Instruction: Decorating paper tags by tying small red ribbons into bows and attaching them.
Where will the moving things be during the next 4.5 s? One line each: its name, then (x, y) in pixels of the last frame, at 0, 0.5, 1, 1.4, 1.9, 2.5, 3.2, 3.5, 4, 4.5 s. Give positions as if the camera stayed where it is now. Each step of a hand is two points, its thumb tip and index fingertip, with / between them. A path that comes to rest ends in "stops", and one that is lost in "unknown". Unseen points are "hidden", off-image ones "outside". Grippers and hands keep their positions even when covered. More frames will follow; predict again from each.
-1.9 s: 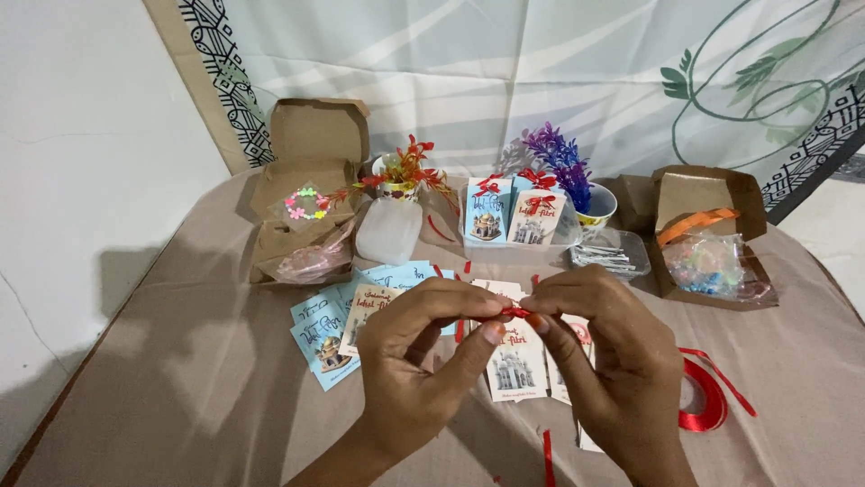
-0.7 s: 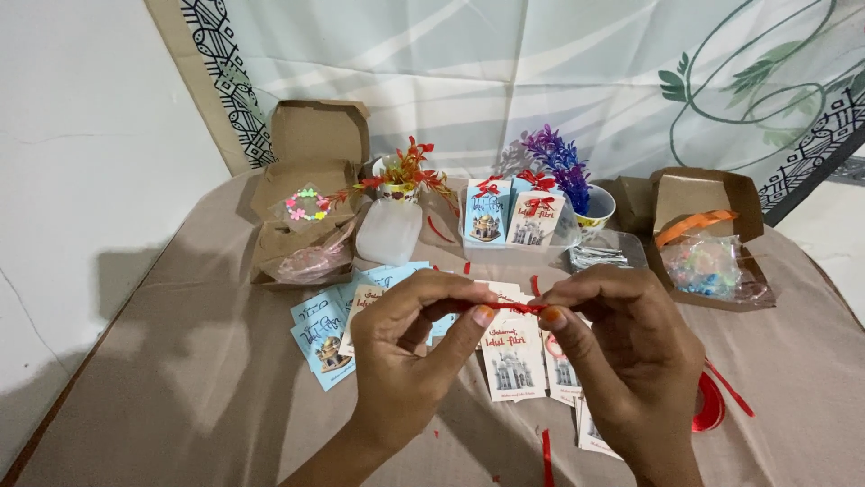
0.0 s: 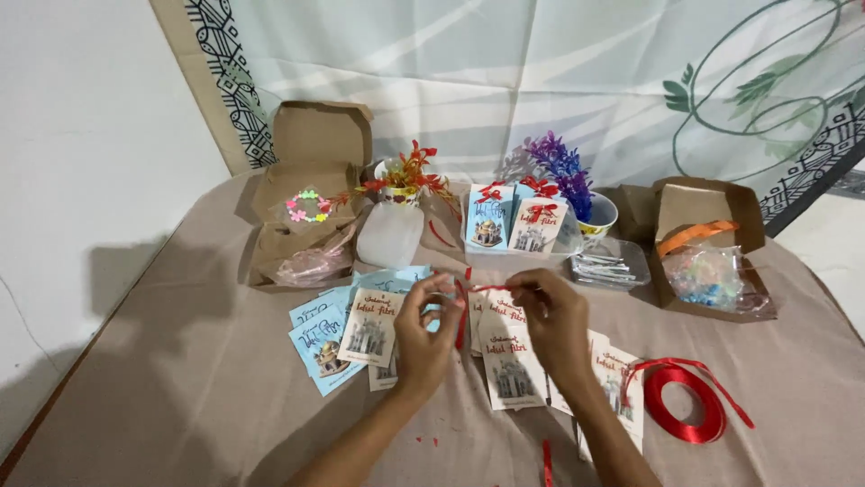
short red ribbon piece: (492, 287) (478, 309) (473, 308) (465, 299) (480, 312) stops
left hand: (462, 303)/(450, 279) (461, 309)/(468, 305) (459, 304)/(466, 316) (459, 302)/(469, 317) (475, 316)/(480, 309) (477, 316)/(477, 306) (469, 311)/(473, 311) (470, 309)/(474, 313) (474, 318)/(485, 317) (472, 319)/(478, 318)
right hand: (517, 289)/(508, 282) (497, 310)/(492, 305) (485, 309)/(481, 305) (482, 311)/(483, 294) (492, 311)/(485, 301) (487, 313)/(483, 307) (479, 315)/(479, 309) (482, 316)/(479, 310) (488, 318)/(486, 315) (486, 317)/(484, 317)

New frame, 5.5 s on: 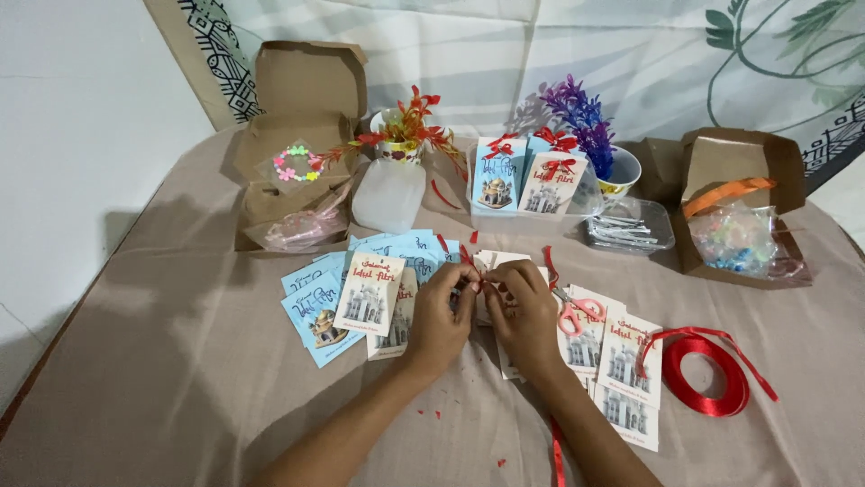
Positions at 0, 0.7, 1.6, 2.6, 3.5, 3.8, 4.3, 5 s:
right hand: (490, 284)/(486, 279) (489, 287)/(484, 286) (497, 285)/(495, 287) (486, 284)/(482, 282) (503, 283)/(495, 279) (508, 274)/(506, 274) (507, 281)/(505, 279) (500, 281)/(498, 277)

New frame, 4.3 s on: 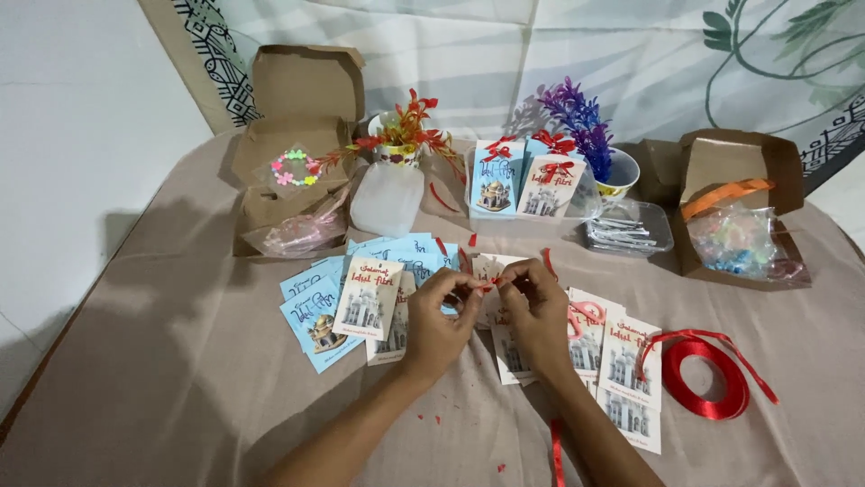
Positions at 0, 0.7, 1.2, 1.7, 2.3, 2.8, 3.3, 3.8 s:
left hand: (482, 290)/(484, 286) (480, 285)/(485, 283) (474, 279)/(479, 285) (469, 281)/(475, 286) (464, 278)/(469, 278) (465, 277)/(477, 273) (464, 279)/(465, 282) (470, 276)/(469, 294)
right hand: (506, 284)/(504, 282) (499, 284)/(497, 280) (489, 286)/(483, 276) (518, 277)/(517, 254) (529, 274)/(527, 264) (486, 287)/(478, 286) (493, 279)/(491, 286) (530, 258)/(519, 276)

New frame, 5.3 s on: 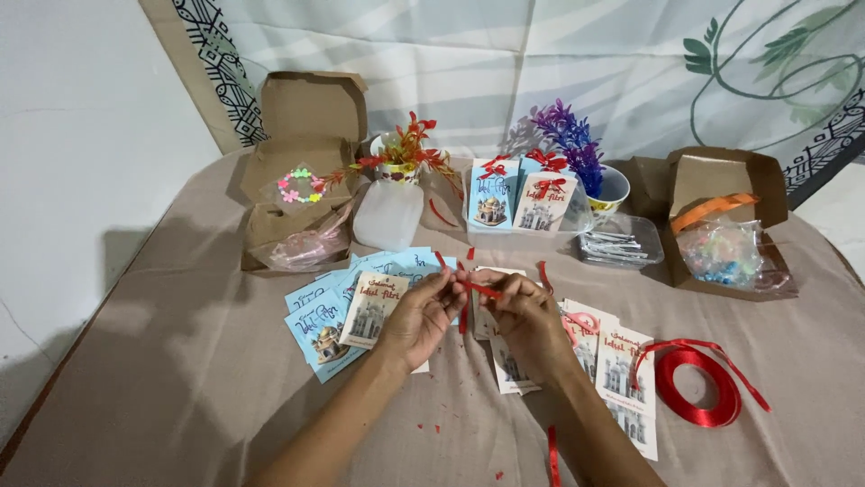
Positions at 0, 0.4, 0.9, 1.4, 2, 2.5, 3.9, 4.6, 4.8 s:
left hand: (445, 271)/(450, 275) (450, 272)/(456, 278) (467, 282)/(472, 283) (479, 291)/(474, 288) (460, 280)/(461, 275) (468, 283)/(467, 280) (477, 289)/(475, 285) stops
right hand: (496, 299)/(503, 310) (505, 289)/(505, 294) (481, 292)/(475, 290) (479, 296)/(475, 288) (478, 296)/(484, 283) (476, 299)/(480, 286) (493, 284)/(488, 288) (489, 288)/(489, 289) (490, 291)/(489, 284)

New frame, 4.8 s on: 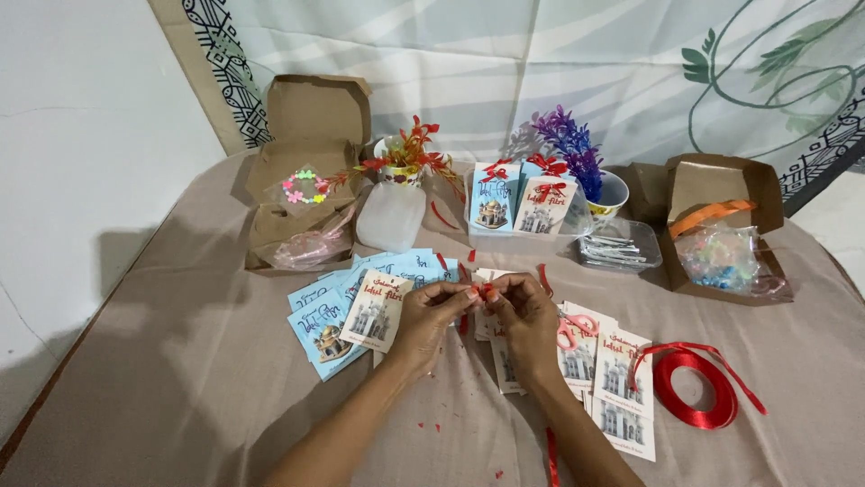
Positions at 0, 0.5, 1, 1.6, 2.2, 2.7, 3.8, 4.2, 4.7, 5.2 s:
right hand: (491, 293)/(490, 286) (486, 296)/(481, 293) (478, 297)/(476, 294) (474, 302)/(477, 294) (473, 308)/(473, 295) (471, 308)/(470, 292) (473, 302)/(473, 300) (479, 300)/(474, 297) (475, 307)/(475, 298) (477, 303)/(480, 303)

